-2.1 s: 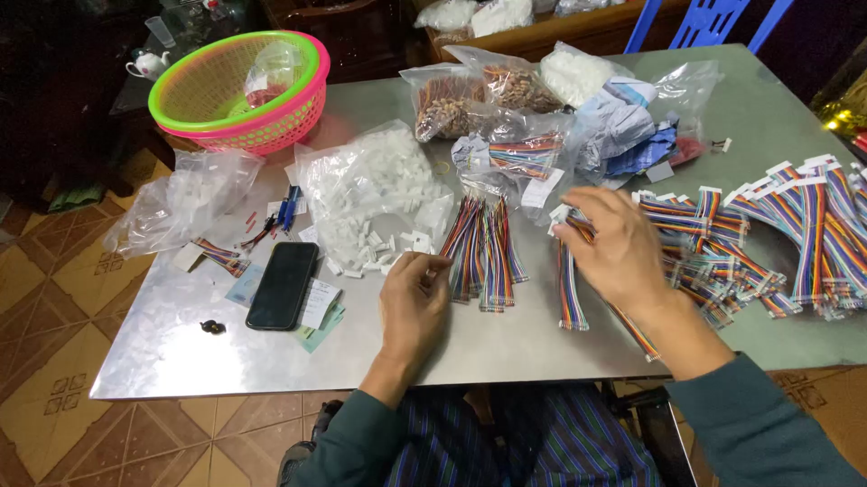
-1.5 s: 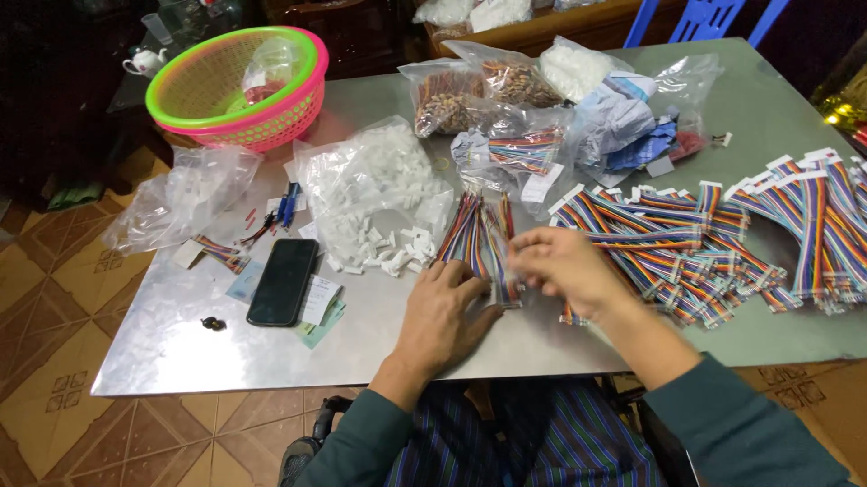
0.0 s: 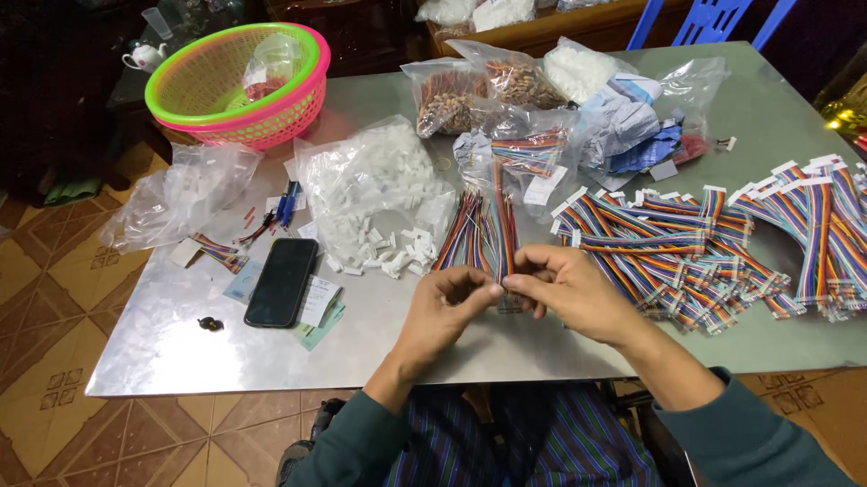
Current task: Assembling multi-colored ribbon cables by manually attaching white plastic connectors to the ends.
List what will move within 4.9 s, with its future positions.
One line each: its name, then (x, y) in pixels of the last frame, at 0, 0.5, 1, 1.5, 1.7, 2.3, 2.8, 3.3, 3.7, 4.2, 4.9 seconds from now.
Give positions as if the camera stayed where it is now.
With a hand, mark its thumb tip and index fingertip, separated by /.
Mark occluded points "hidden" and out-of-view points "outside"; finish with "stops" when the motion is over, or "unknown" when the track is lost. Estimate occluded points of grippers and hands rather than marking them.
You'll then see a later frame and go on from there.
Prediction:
rainbow ribbon cable: (503, 227) (506, 225) (510, 226) (522, 234) (531, 240) (555, 272) (534, 316) (524, 322) (528, 321) (541, 337) (550, 301)
left hand: (504, 290)/(500, 289) (501, 286)/(497, 286) (503, 286)/(500, 290) (506, 292)/(503, 293) (514, 297)/(510, 298) (537, 329)/(532, 331) (510, 276)/(501, 271) (498, 274)/(490, 278) (496, 271)/(494, 274) (509, 294)/(498, 293) (417, 276)/(420, 264)
right hand: (509, 283)/(506, 278) (504, 276)/(505, 277) (489, 268)/(492, 263) (493, 282)/(499, 280) (509, 269)/(514, 266) (546, 229)/(556, 232) (500, 277)/(510, 285) (489, 296)/(498, 301) (490, 295)/(498, 299) (499, 309)/(509, 313) (509, 270)/(516, 278)

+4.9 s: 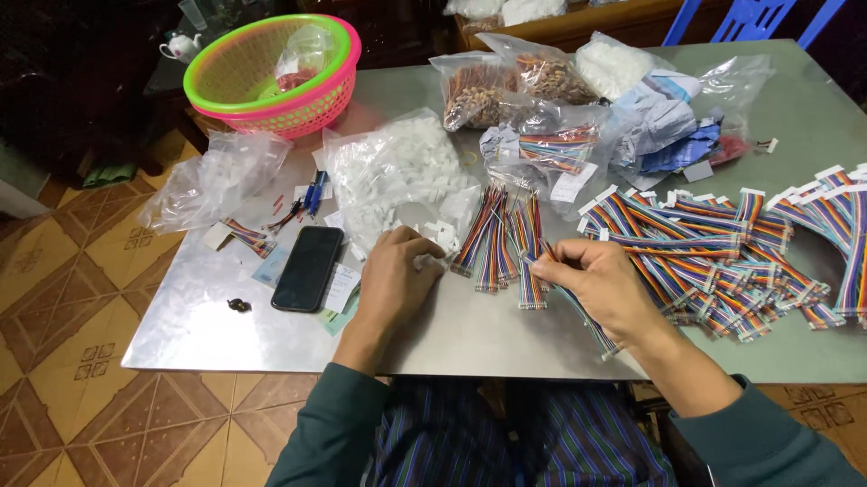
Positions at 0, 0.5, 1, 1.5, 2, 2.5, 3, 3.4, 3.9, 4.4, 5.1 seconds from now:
white plastic connector: (423, 260) (460, 262) (502, 264) (502, 252) (513, 259) (515, 262) (517, 265) (514, 264) (515, 264) (513, 261) (517, 256)
left hand: (437, 269)/(440, 258) (459, 255)/(457, 246) (515, 269)/(510, 257) (502, 254)/(505, 244) (505, 254)/(517, 240) (505, 257)/(516, 244) (513, 273)/(519, 244) (508, 274)/(517, 249) (509, 272)/(514, 249) (508, 268)/(513, 247) (511, 259)/(517, 265)
right hand: (530, 268)/(537, 276) (532, 271)/(539, 281) (527, 271)/(532, 277) (524, 274)/(523, 278) (525, 279)/(527, 286) (526, 277)/(531, 289) (531, 282)/(542, 294) (536, 266)/(524, 282) (528, 279)/(527, 280) (529, 277)/(522, 279) (526, 268)/(519, 279)

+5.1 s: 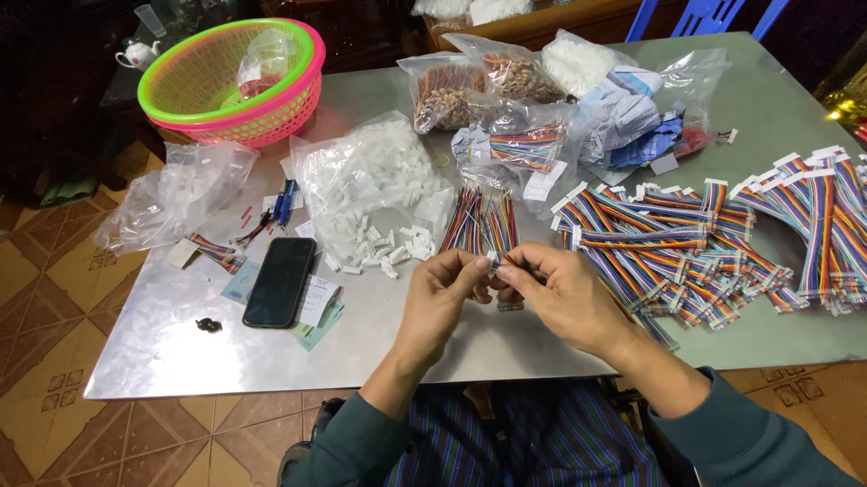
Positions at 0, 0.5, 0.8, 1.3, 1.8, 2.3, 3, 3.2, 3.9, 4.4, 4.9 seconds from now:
rainbow ribbon cable: (539, 298) (542, 302) (543, 308) (541, 309) (537, 307) (534, 312) (518, 254) (496, 246) (537, 284) (528, 330) (532, 328)
white plastic connector: (492, 257) (488, 267) (491, 269) (494, 267) (490, 263) (494, 266) (514, 189) (487, 181) (534, 218) (504, 271) (498, 268)
left hand: (485, 260)/(492, 266) (483, 267)/(490, 282) (485, 268)/(490, 285) (487, 268)/(493, 284) (487, 263)/(489, 282) (486, 263)/(488, 281) (547, 318)/(534, 327) (519, 304)/(512, 310) (553, 348)/(545, 353) (514, 276)/(501, 256) (514, 283)/(504, 280)
right hand: (501, 269)/(494, 280) (495, 278)/(494, 287) (492, 293)/(501, 295) (500, 284)/(497, 291) (494, 282)/(495, 286) (490, 288)/(494, 299) (520, 249)/(511, 258) (500, 290)/(507, 291) (536, 244)/(544, 251) (499, 284)/(507, 290) (506, 295)/(512, 302)

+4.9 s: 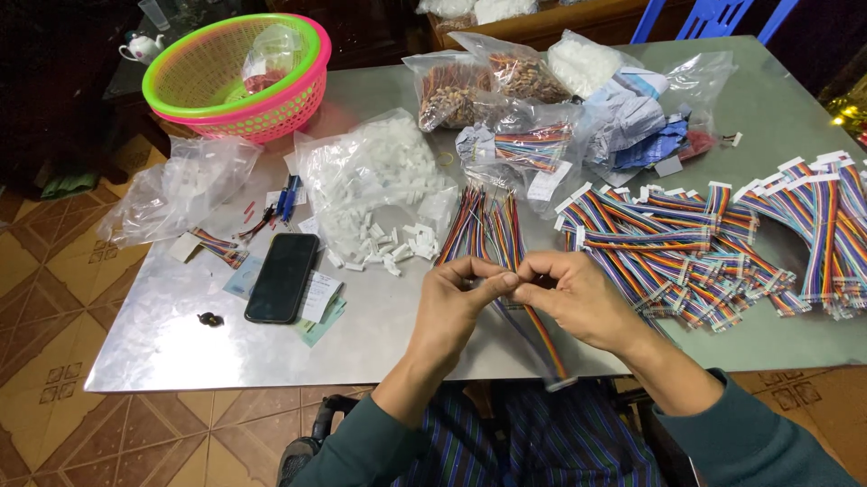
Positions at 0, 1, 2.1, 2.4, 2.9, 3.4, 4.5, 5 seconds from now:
rainbow ribbon cable: (535, 326) (554, 323) (555, 327) (563, 327) (547, 309) (546, 311) (613, 226) (618, 232)
white plastic connector: (503, 265) (491, 260) (499, 259) (502, 262) (495, 256) (497, 262) (564, 215) (556, 210)
left hand: (518, 280)/(508, 278) (487, 258)/(491, 251) (493, 259)/(495, 253) (504, 271)/(500, 253) (497, 267)/(492, 248) (497, 271)/(494, 253) (468, 263)/(467, 256) (473, 273)/(474, 269)
right hand: (510, 293)/(516, 300) (516, 267)/(515, 269) (518, 269)/(517, 274) (520, 269)/(522, 275) (516, 262)/(505, 274) (516, 262)/(504, 275) (562, 225)/(565, 205) (508, 295)/(516, 273)

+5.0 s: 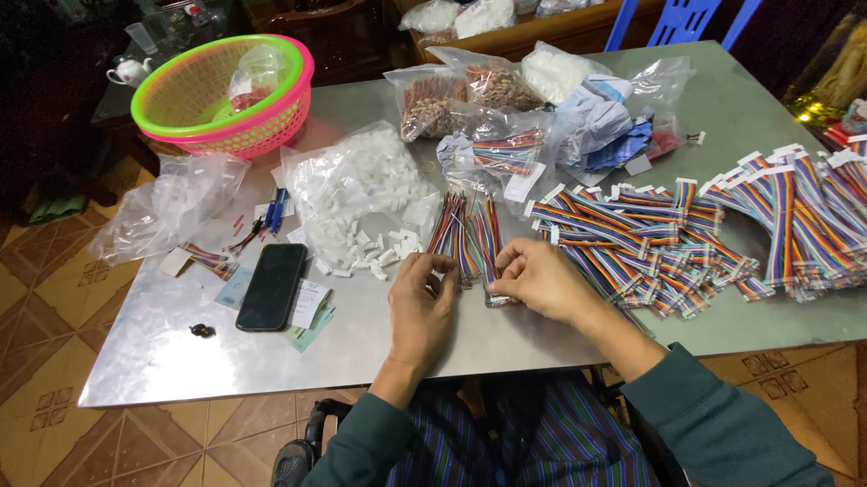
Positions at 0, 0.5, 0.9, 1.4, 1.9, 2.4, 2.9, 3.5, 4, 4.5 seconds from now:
rainbow ribbon cable: (489, 252) (500, 221) (501, 227) (489, 223) (485, 221) (487, 222) (485, 224) (502, 234) (503, 237) (519, 251)
left hand: (453, 273)/(455, 268) (477, 285)/(472, 273) (461, 264)/(472, 267) (481, 284)/(476, 282) (483, 277)/(482, 281) (483, 277)/(481, 282) (488, 284)/(483, 289) (492, 291)/(487, 299) (492, 297)/(487, 304) (499, 311)/(495, 315)
right hand: (490, 293)/(496, 271) (506, 246)/(513, 263) (496, 269)/(508, 278) (483, 274)/(488, 274) (494, 267)/(498, 274) (486, 269)/(490, 274) (481, 265)/(481, 258) (473, 278)/(480, 281) (473, 274)/(483, 280) (498, 249)/(509, 259)

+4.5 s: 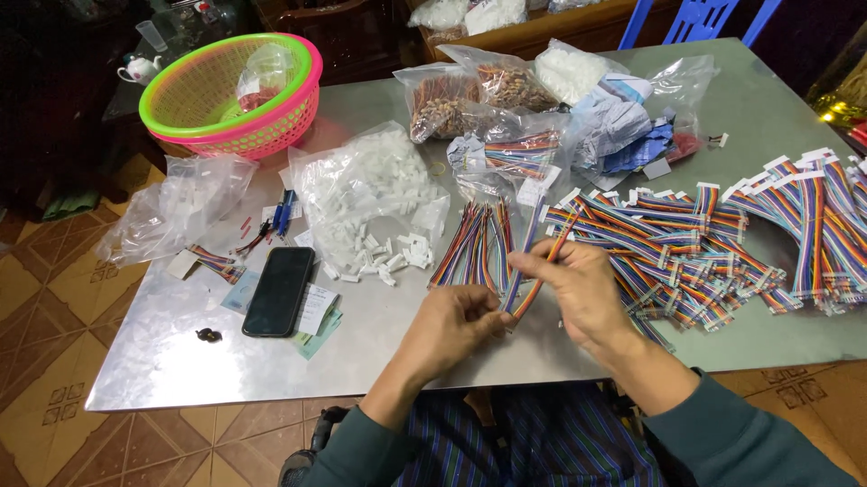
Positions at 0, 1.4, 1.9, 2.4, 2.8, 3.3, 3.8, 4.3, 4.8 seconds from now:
rainbow ribbon cable: (534, 257) (523, 336) (519, 320) (543, 312) (551, 299) (547, 307) (541, 297) (542, 292) (535, 293)
white plastic connector: hidden hidden hidden hidden (407, 278) (394, 272) (474, 262) (480, 253) (479, 256)
left hand: (512, 319)/(508, 322) (503, 286)/(495, 283) (483, 269)/(482, 281) (404, 277)/(399, 260) (395, 288)/(395, 264) (408, 275)/(405, 264) (475, 273)/(475, 259) (475, 259)/(476, 245) (471, 256)/(476, 248)
right hand: (512, 254)/(523, 264) (480, 301)/(495, 309) (482, 282)/(487, 288) (497, 275)/(501, 278) (505, 262)/(510, 266) (504, 270)/(507, 275) (496, 265)/(501, 271) (504, 262)/(508, 269) (496, 267)/(500, 279)

